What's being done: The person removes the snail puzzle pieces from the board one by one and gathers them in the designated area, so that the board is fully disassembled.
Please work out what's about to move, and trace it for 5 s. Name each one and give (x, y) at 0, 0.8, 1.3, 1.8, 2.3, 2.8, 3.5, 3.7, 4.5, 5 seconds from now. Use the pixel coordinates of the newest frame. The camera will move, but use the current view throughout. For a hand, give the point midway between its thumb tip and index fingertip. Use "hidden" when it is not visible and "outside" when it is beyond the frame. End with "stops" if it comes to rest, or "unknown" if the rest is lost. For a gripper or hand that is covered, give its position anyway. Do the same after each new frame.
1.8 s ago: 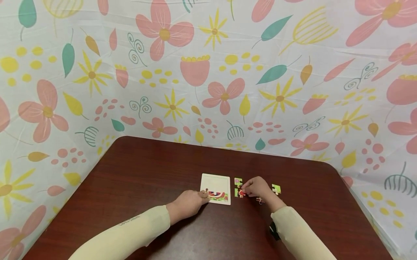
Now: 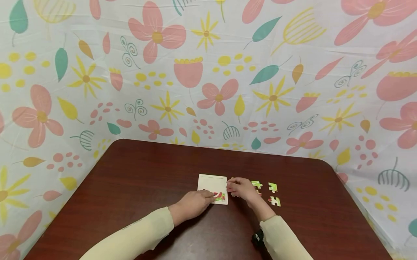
pink, red and green corner puzzle piece: (221, 196) (221, 196) (221, 196) (220, 196) (221, 196) (221, 196) (223, 195) (226, 195) (242, 199) (254, 203)
right hand: (234, 184) (228, 187) (227, 187) (227, 188) (228, 190) (228, 190) (231, 189) (233, 188) (250, 193) (261, 197)

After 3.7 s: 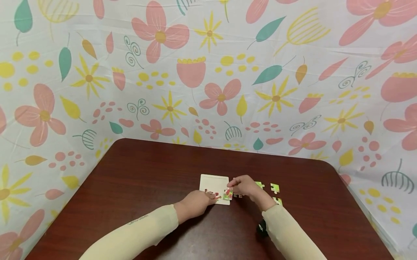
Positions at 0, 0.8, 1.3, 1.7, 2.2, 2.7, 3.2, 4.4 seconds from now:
pink, red and green corner puzzle piece: (227, 195) (244, 199) (256, 204) (262, 209) (272, 216) (280, 217) stops
right hand: (235, 189) (252, 193) (263, 197) (269, 203) (279, 208) (286, 209) stops

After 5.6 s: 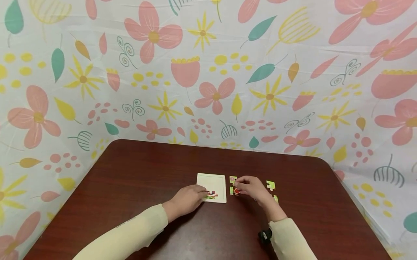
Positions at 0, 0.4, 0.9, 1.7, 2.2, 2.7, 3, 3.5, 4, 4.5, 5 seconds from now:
red and white striped puzzle piece: (211, 195) (211, 195) (210, 194) (210, 194) (210, 194) (209, 194) (210, 194) (211, 194) (216, 195) (229, 195) (243, 197)
right hand: (241, 184) (229, 187) (223, 192) (221, 192) (221, 193) (221, 192) (222, 193) (223, 191) (226, 192) (239, 193) (255, 195)

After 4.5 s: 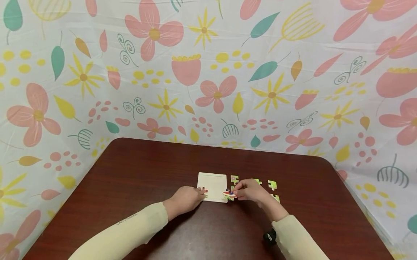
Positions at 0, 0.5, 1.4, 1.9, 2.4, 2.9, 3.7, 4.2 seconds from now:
red and white striped puzzle piece: (230, 195) (245, 196) (257, 205) (259, 209) stops
right hand: (240, 193) (256, 195) (268, 203) stops

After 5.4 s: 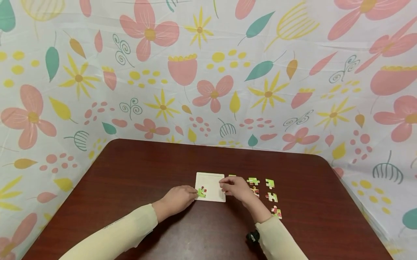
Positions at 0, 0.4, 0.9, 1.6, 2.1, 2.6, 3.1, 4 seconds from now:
green corner puzzle piece with red tip: (202, 192) (202, 192) (202, 192) (202, 192) (201, 192) (206, 194) (219, 197) (234, 206)
right hand: (227, 184) (214, 185) (212, 187) (210, 188) (210, 188) (216, 188) (228, 193) (242, 202)

